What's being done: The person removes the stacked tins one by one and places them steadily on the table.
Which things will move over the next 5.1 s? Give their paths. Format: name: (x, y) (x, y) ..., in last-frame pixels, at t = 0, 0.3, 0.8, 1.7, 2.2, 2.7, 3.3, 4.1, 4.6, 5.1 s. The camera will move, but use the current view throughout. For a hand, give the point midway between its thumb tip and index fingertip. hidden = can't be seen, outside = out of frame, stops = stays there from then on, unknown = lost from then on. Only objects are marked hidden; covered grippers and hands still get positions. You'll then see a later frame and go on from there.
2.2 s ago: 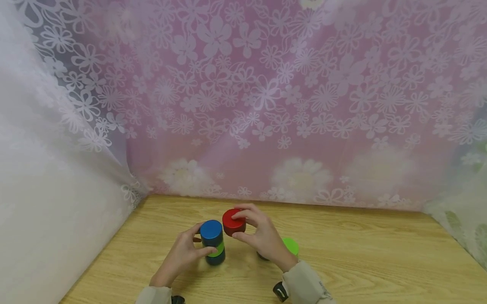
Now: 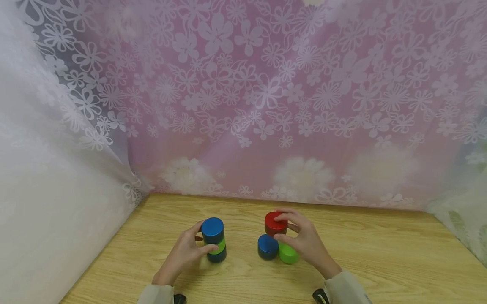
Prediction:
red round tin: (275, 224) (282, 225) (289, 230) (300, 236) (306, 237) (309, 239) (313, 243) (313, 248) (309, 254) (306, 253)
right hand: (278, 228) (283, 229) (290, 232) (302, 238) (307, 241) (311, 243) (315, 249) (317, 252) (317, 259) (312, 258)

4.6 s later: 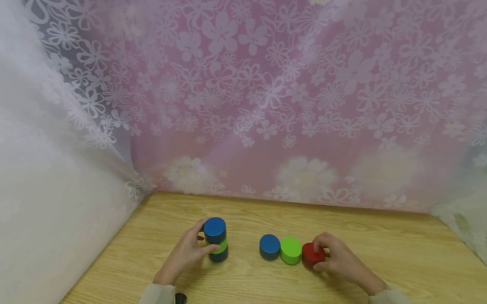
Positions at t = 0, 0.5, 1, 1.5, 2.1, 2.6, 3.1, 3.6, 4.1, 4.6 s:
left hand: (225, 231) (225, 231) (224, 231) (225, 235) (226, 242) (226, 242) stops
right hand: (319, 260) (314, 260) (310, 247) (300, 233) (281, 225) (263, 221) (247, 224) (240, 226) (233, 227) (227, 229)

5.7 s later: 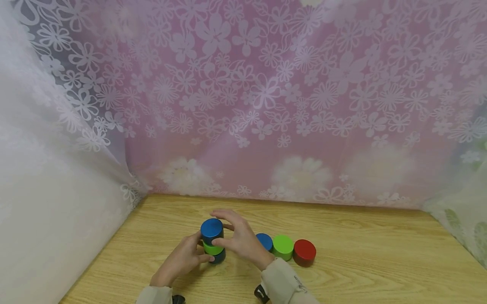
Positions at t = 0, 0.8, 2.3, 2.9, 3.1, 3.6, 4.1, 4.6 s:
blue round tin: (212, 231) (212, 231) (222, 232) (227, 233) (231, 233) (241, 233) (251, 232) (262, 230)
right hand: (215, 226) (212, 229) (223, 235) (228, 237) (232, 237) (241, 237) (252, 235) (263, 235)

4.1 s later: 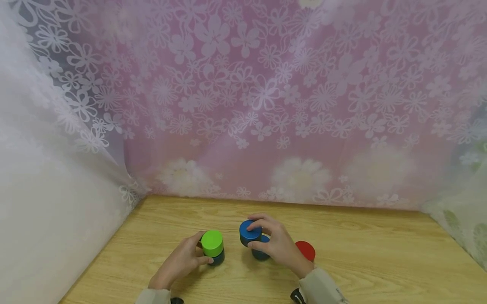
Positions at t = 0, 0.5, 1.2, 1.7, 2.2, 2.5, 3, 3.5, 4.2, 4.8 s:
blue round tin: (250, 233) (261, 232) (273, 232) (279, 231) (284, 233) (287, 234) (294, 235) (300, 236) (307, 238) (313, 240)
right hand: (251, 237) (262, 237) (274, 236) (280, 236) (285, 238) (288, 239) (294, 239) (300, 240) (308, 242) (314, 243)

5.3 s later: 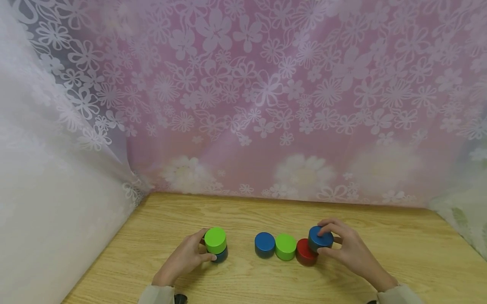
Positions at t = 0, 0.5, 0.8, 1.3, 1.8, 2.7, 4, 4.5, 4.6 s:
blue round tin: (320, 239) (324, 241) (326, 242) (330, 244) (331, 246) (330, 256) stops
right hand: (321, 242) (325, 245) (328, 247) (334, 250) (334, 250) (334, 262) (303, 233) (282, 230) (278, 230)

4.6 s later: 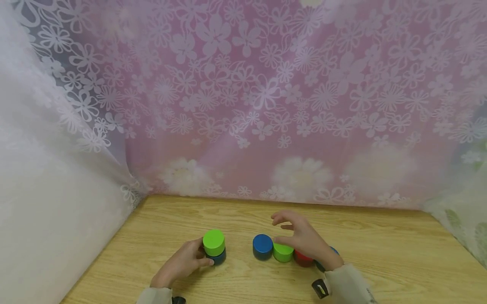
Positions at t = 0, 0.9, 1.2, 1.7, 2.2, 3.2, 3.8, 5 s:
green round tin: (214, 242) (214, 242) (214, 242) (214, 242) (214, 242) (214, 241) (214, 242) (239, 232)
right hand: (276, 231) (248, 231) (239, 232) (231, 235) (225, 233) (218, 237) (216, 240) (240, 232)

